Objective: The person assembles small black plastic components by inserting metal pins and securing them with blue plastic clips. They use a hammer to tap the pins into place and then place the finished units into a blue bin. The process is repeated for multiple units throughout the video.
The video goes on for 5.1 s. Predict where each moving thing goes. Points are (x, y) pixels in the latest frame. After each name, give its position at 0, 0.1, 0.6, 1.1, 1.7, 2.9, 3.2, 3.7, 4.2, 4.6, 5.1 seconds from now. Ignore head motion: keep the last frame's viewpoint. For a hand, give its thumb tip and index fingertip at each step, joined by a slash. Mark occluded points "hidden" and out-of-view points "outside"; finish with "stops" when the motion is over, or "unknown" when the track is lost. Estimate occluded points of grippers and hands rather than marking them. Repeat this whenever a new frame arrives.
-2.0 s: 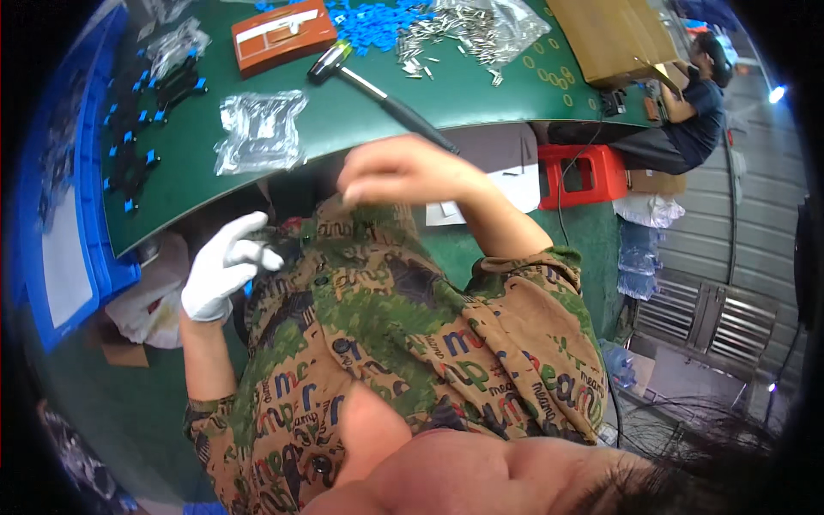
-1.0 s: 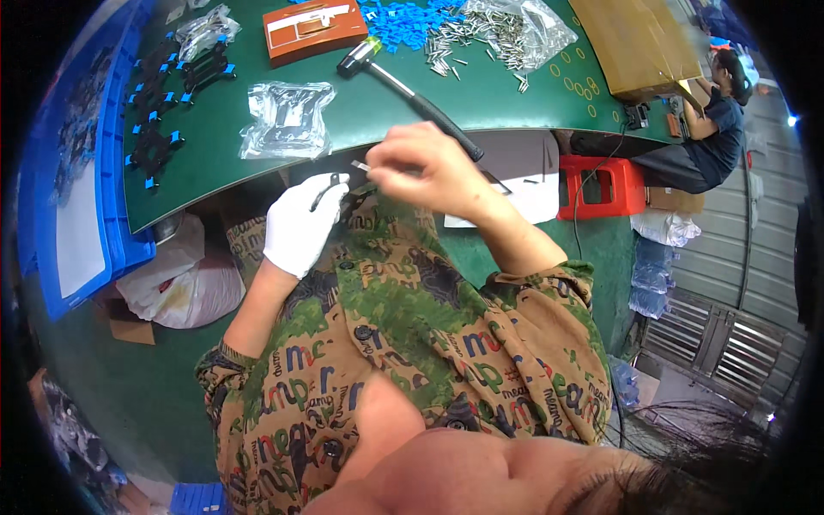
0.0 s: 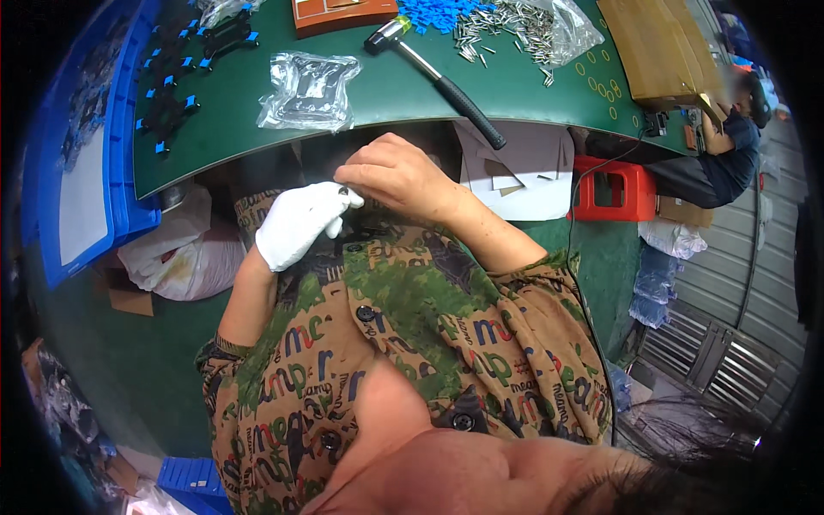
black X-shaped plastic bracket: (350, 215) (348, 218) (354, 225) (354, 228) (350, 227) (363, 233) (362, 236) (363, 237) (366, 242) (306, 222) (326, 194)
small blue plastic clip: hidden hidden hidden hidden hidden (360, 206) (358, 204) (364, 204) (363, 215) (278, 193) hidden
left hand: (342, 201)/(355, 203) (342, 205)/(355, 208) (347, 211)/(358, 216) (350, 208)/(360, 216) (348, 206)/(357, 214) (351, 227)/(363, 222) (361, 220)/(363, 222) (365, 221)/(366, 227) (367, 226)/(368, 235) (287, 198)/(309, 215) (309, 185)/(325, 162)
right hand: (356, 187)/(340, 176) (357, 188)/(340, 179) (350, 196)/(343, 185) (421, 111)/(413, 96) (431, 34)/(422, 29) (362, 200)/(363, 195) (365, 206)/(374, 199) (375, 204)/(384, 200) (370, 217)/(393, 225) (412, 114)/(414, 115) (494, 51)/(496, 46)

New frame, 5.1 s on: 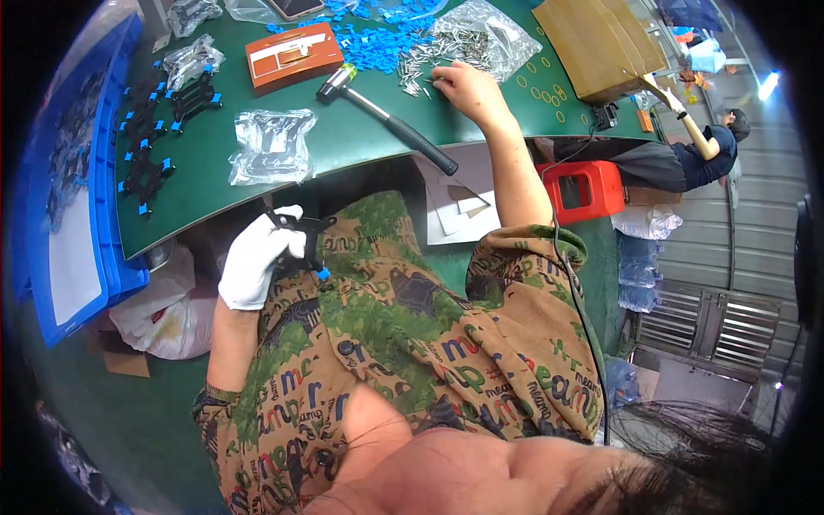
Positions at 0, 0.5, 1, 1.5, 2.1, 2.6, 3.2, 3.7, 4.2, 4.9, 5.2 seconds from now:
black X-shaped plastic bracket: (300, 241) (317, 229) (317, 218) (327, 234) (325, 270) (328, 273) (324, 270) (322, 268) (324, 270) (326, 267) (333, 272)
small metal pin: hidden (424, 79) (319, 203) (311, 196) (311, 245) (314, 246) hidden hidden hidden hidden hidden
left hand: (284, 234)/(296, 211) (305, 217)/(315, 207) (319, 209)/(319, 198) (320, 218)/(319, 220) (314, 253)/(325, 257) (316, 254)/(328, 260) (314, 251)/(326, 256) (311, 249)/(323, 254) (313, 252)/(324, 256) (315, 255)/(326, 264) (322, 255)/(322, 273)
right hand: (438, 82)/(439, 76) (430, 88)/(429, 83) (335, 207)/(334, 200) (320, 209)/(318, 196) (320, 235)/(308, 232) (322, 237)/(310, 235) (398, 78)/(394, 72) (389, 74)/(390, 71) (379, 80)/(373, 77) (342, 155)/(324, 146) (325, 254)/(309, 248)

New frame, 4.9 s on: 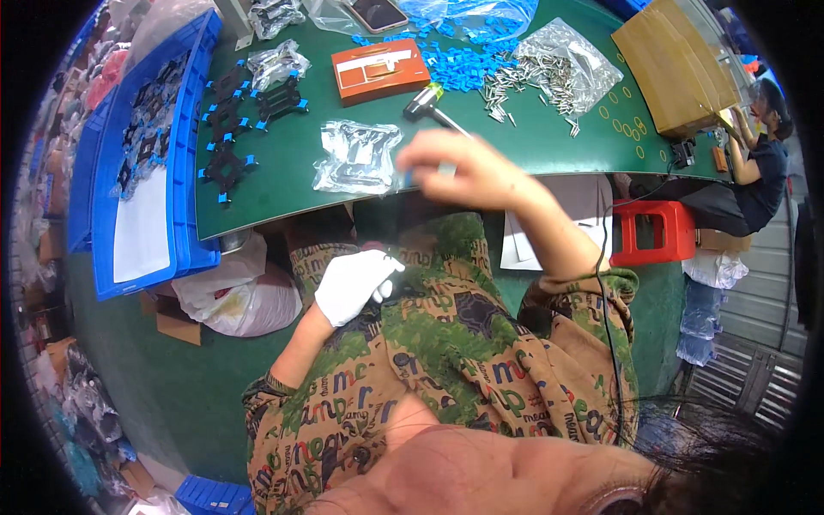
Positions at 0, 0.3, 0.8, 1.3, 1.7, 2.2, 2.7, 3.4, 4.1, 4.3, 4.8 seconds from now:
black X-shaped plastic bracket: (397, 279) (402, 285) (403, 284) (406, 285) (405, 287) (407, 288) (412, 299) (337, 250) (387, 251) (388, 251) (395, 251)
small blue plastic clip: hidden hidden hidden hidden hidden hidden hidden (355, 273) (404, 282) stops
small blue plastic clip: hidden hidden (391, 263) (408, 252) (402, 260) (404, 261) (409, 275) (316, 290) (356, 269) stops
left hand: (387, 266)/(397, 276) (395, 267)/(392, 284) (404, 274)/(401, 278) (403, 272)/(405, 277) (405, 271)/(398, 284) (407, 274)/(399, 285) (413, 287)/(401, 294) (322, 268)/(339, 222) (369, 233)/(386, 220) (370, 233)/(387, 222) (377, 230)/(395, 223)
right hand: (422, 175)/(406, 164) (397, 268)/(383, 260) (402, 267)/(403, 254) (417, 257)/(424, 251) (413, 262)/(417, 258) (416, 265)/(420, 259) (417, 280)/(425, 272) (490, 133)/(488, 123) (510, 114)/(509, 109) (513, 115)/(513, 111) (511, 103)/(508, 97)

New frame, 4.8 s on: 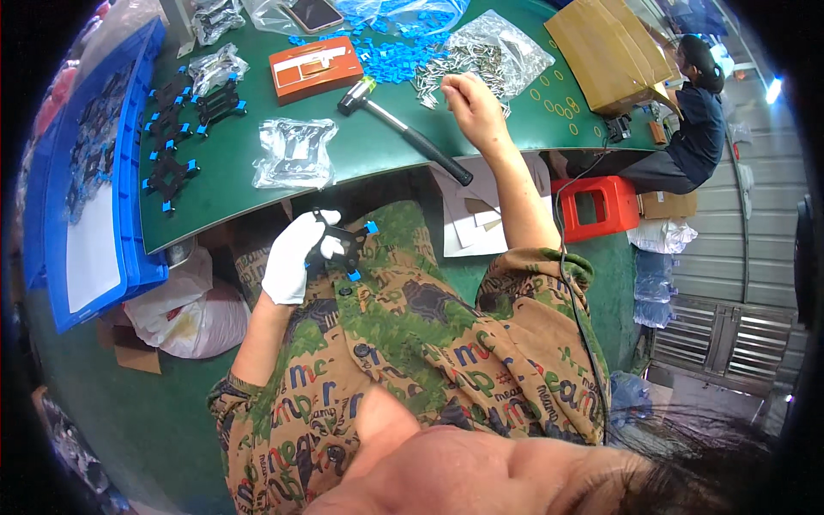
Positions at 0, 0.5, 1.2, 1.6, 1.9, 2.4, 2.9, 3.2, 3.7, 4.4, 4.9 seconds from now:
black X-shaped plastic bracket: (339, 245) (353, 258) (346, 244) (327, 263) (332, 277) (338, 284) (339, 284) (338, 283) (338, 283) (334, 280) (343, 288)
small metal pin: hidden (338, 207) (325, 221) (319, 229) (324, 251) hidden hidden hidden hidden hidden hidden
small blue plastic clip: (354, 276) (350, 300) (341, 284) (313, 293) hidden hidden hidden hidden hidden hidden hidden
left hand: (319, 225)/(336, 217) (335, 223)/(358, 223) (321, 213)/(334, 210) (316, 243)/(327, 242) (322, 259)/(333, 261) (328, 268)/(338, 276) (328, 265)/(338, 272) (329, 263)/(337, 273) (328, 265)/(338, 272) (324, 261)/(334, 268) (334, 271)/(340, 277)
right hand: (443, 91)/(440, 86) (337, 199)/(330, 194) (340, 206)/(326, 201) (336, 229)/(318, 219) (336, 244)/(320, 238) (345, 242)/(335, 229) (404, 79)/(403, 73) (395, 82)/(398, 76) (396, 86)/(395, 79) (387, 86)/(390, 79) (343, 257)/(341, 249)

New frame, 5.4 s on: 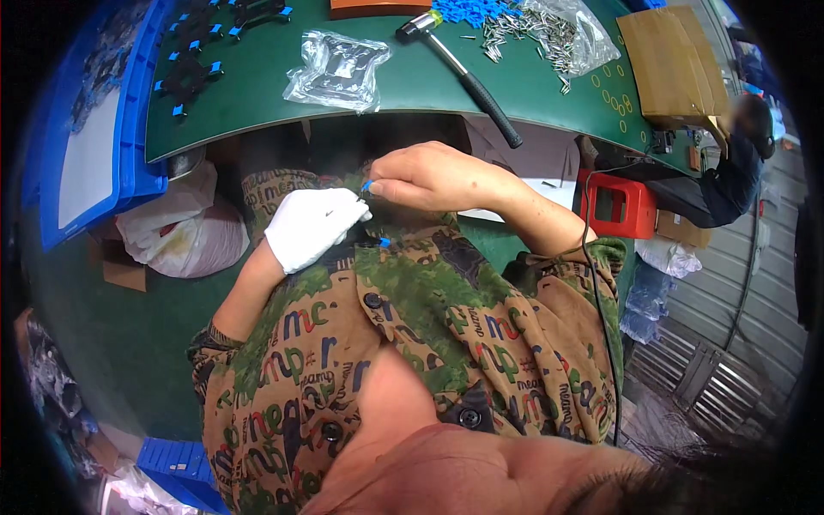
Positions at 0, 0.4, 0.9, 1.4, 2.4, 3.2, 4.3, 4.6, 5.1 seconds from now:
black X-shaped plastic bracket: (363, 232) (361, 229) (354, 216) outside outside outside outside outside (292, 114)
mallet with black grip and yellow tip: (462, 73) (462, 73) (462, 73) (453, 65) outside (489, 11) outside outside (474, 65)
small blue plastic clip: (367, 187) (361, 193) (349, 195) hidden hidden hidden hidden hidden hidden
left hand: (359, 207)/(361, 217) (359, 214)/(358, 215) (345, 218)/(355, 210) outside outside outside outside outside (287, 114)/(282, 110)
right hand: (378, 193)/(384, 191) (375, 199)/(383, 194) (356, 200)/(380, 208) (438, 66)/(452, 54) outside (482, 16)/outside outside outside (462, 66)/(462, 45)

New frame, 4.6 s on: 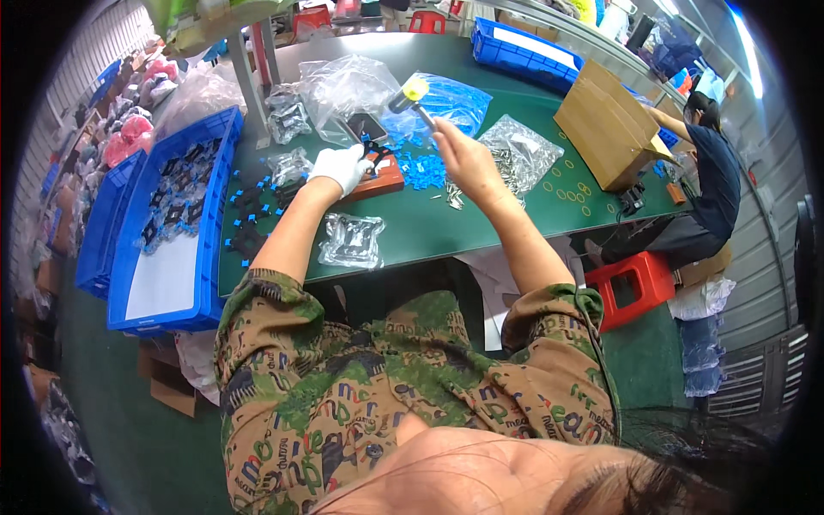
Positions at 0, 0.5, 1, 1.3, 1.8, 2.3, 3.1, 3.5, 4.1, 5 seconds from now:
black X-shaped plastic bracket: (372, 152) (338, 281) (304, 313) (314, 315) (332, 267) (335, 274) (241, 302) (246, 225) hidden hidden
mallet with black grip and yellow tip: (439, 133) (457, 224) stops
clear packet of black brackets: (352, 241) (352, 241) (353, 241) (364, 240) (380, 220) stops
small clear plastic bag: hidden hidden hidden hidden hidden hidden (246, 249) (265, 244) (262, 241) (273, 251)
left hand: (373, 164)/(358, 160) (334, 281)/(330, 279) (304, 317)/(295, 300) (313, 317)/(305, 300) (330, 270)/(321, 270) (333, 276)/(325, 271) (236, 297)/(232, 281) (243, 234)/(239, 231) (258, 242)/(250, 245) (268, 252)/(254, 246)
right hand: (437, 140)/(436, 126) (451, 227)/(447, 210) (360, 271)/(343, 248) (375, 256)/(358, 243) (395, 173)/(385, 163) (370, 120)/(371, 119) (284, 259)/(264, 260) (310, 258)/(287, 253) (324, 271)/(306, 268) (346, 263)/(328, 259)

